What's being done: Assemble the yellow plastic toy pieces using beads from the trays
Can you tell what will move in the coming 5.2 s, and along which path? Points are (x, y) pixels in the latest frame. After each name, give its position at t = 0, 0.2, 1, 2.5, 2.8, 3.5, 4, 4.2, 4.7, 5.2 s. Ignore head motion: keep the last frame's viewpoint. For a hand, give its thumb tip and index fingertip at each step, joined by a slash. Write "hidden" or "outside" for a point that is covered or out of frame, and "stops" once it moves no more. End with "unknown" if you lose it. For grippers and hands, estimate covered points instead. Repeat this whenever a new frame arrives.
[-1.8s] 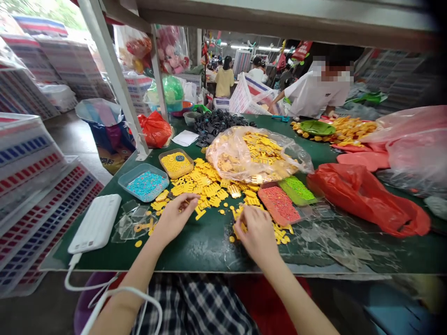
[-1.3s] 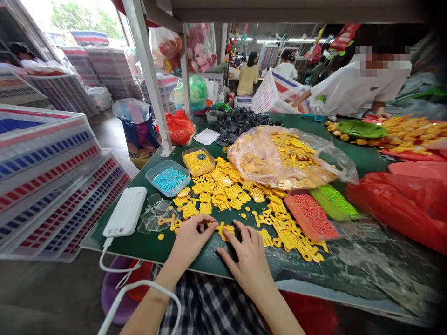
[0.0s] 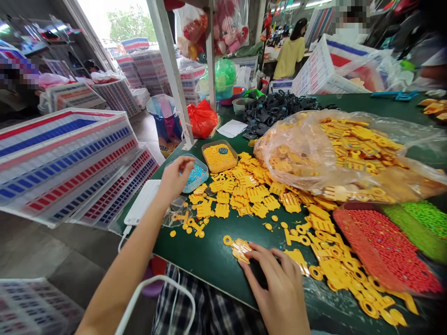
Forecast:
left hand: (194, 164)/(198, 164) (205, 173)/(208, 173) (202, 181)/(206, 178) (253, 247)/(251, 247) (252, 236)/(248, 240) (251, 249)/(249, 245) (246, 251)/(236, 246) (233, 212)/(225, 215) (224, 158)/(222, 159) (224, 162)/(222, 162)
right hand: (246, 263)/(245, 256) (245, 264)/(243, 256) (244, 262)/(244, 251) (249, 257)/(253, 245) (247, 257)/(252, 247) (248, 257)/(250, 244) stops

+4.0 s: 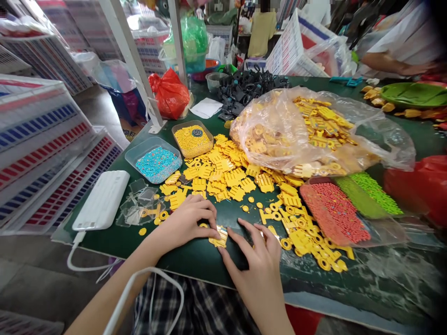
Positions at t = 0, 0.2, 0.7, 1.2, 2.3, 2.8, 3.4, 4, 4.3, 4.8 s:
yellow slotted toy body: (219, 236) (218, 236) (218, 233) (219, 233) (222, 234) (222, 235) (224, 232) (229, 235) stops
left hand: (224, 238)/(214, 234) (208, 202)/(201, 205) (198, 141)/(196, 143) (198, 147)/(196, 147) (225, 224)/(225, 224) (225, 232)/(229, 230) (202, 135)/(191, 139) (351, 227)/(351, 230) (340, 227)/(338, 230) (341, 208)/(329, 210)
right hand: (225, 244)/(227, 230) (225, 244)/(228, 230) (226, 242)/(229, 229) (226, 242)/(229, 228) (231, 242)/(227, 235) (233, 241)/(227, 235) (233, 239)/(234, 231) (237, 241)/(236, 229) (236, 243)/(235, 235) (242, 248)/(235, 237)

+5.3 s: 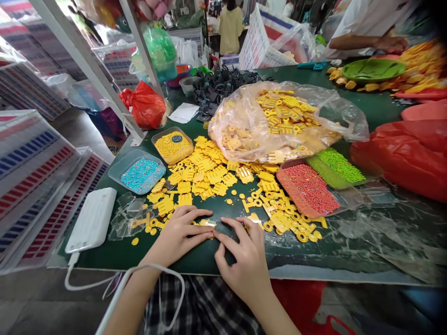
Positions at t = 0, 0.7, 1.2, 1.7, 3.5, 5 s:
yellow slotted toy body: (207, 226) (208, 228) (208, 229) (199, 227) (200, 233) (206, 231)
left hand: (210, 234)/(216, 231) (207, 232)/(214, 225) (204, 229)/(213, 221) (205, 243)/(216, 227) (184, 218)/(197, 209) (202, 222)/(204, 223)
right hand: (225, 241)/(213, 234) (224, 242)/(212, 234) (225, 243)/(211, 234) (228, 230)/(207, 232) (333, 152)/(338, 150) (206, 238)/(202, 236)

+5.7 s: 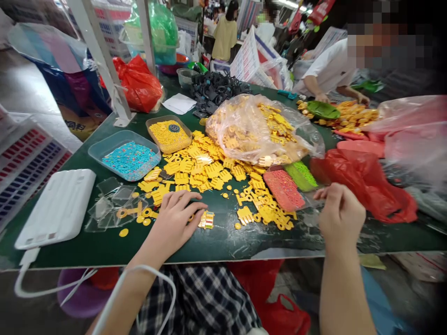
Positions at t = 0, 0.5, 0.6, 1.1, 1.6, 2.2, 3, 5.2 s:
yellow slotted toy body: (207, 220) (210, 218) (211, 218) (209, 220) (210, 225) (207, 224) (204, 220) (254, 215)
yellow ring handle piece: hidden (195, 217) (196, 216) hidden hidden hidden (193, 219) (235, 210)
clear plastic cover: hidden hidden (338, 212) (329, 230) (218, 233) (214, 224) (206, 220) hidden
left hand: (202, 209)/(206, 208) (205, 210)/(210, 208) (206, 211)/(211, 209) (209, 214)/(214, 211) (227, 242)/(217, 229) (213, 235)/(214, 217) (203, 225)/(209, 212) (187, 267)/(187, 230)
right hand: (332, 184)/(317, 197) (334, 204)/(331, 204) (328, 212)/(329, 209) (326, 222)/(322, 223) (221, 228)/(214, 233) (215, 231)/(222, 227) (212, 229)/(209, 218) (276, 213)/(250, 230)

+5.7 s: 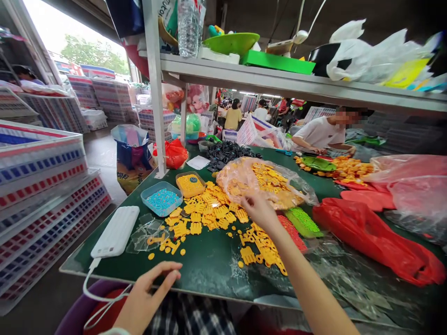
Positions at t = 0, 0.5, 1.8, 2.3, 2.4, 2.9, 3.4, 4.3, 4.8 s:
yellow ring handle piece: hidden hidden (246, 242) (243, 241) (242, 240) (244, 240) (230, 220) (200, 262) (206, 261)
left hand: (176, 272)/(179, 269) (216, 232)/(220, 233) (243, 243)/(240, 238) (241, 244)/(236, 242) (242, 240)/(238, 238) (245, 245)/(240, 239) (235, 221)/(238, 219) (209, 257)/(202, 259) (207, 259)/(210, 256)
right hand: (240, 198)/(242, 207) (232, 218)/(230, 221) (222, 271)/(220, 253) (223, 266)/(221, 252) (223, 266)/(220, 253) (225, 269)/(219, 258) (218, 273)/(219, 259) (213, 276)/(213, 264) (216, 273)/(217, 265)

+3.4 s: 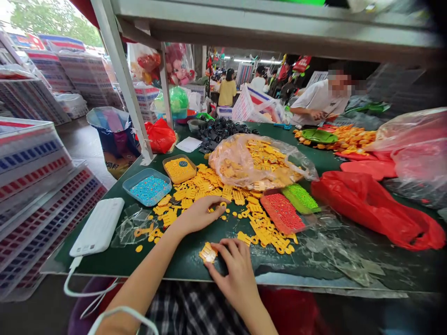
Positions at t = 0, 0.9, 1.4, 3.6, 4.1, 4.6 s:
yellow ring handle piece: (221, 206) (189, 252) (196, 250) hidden hidden (191, 246)
left hand: (225, 208)/(229, 204) (198, 246)/(192, 248) (198, 247)/(202, 244) (155, 192)/(165, 196) (164, 194)/(168, 194) (165, 193)/(162, 196)

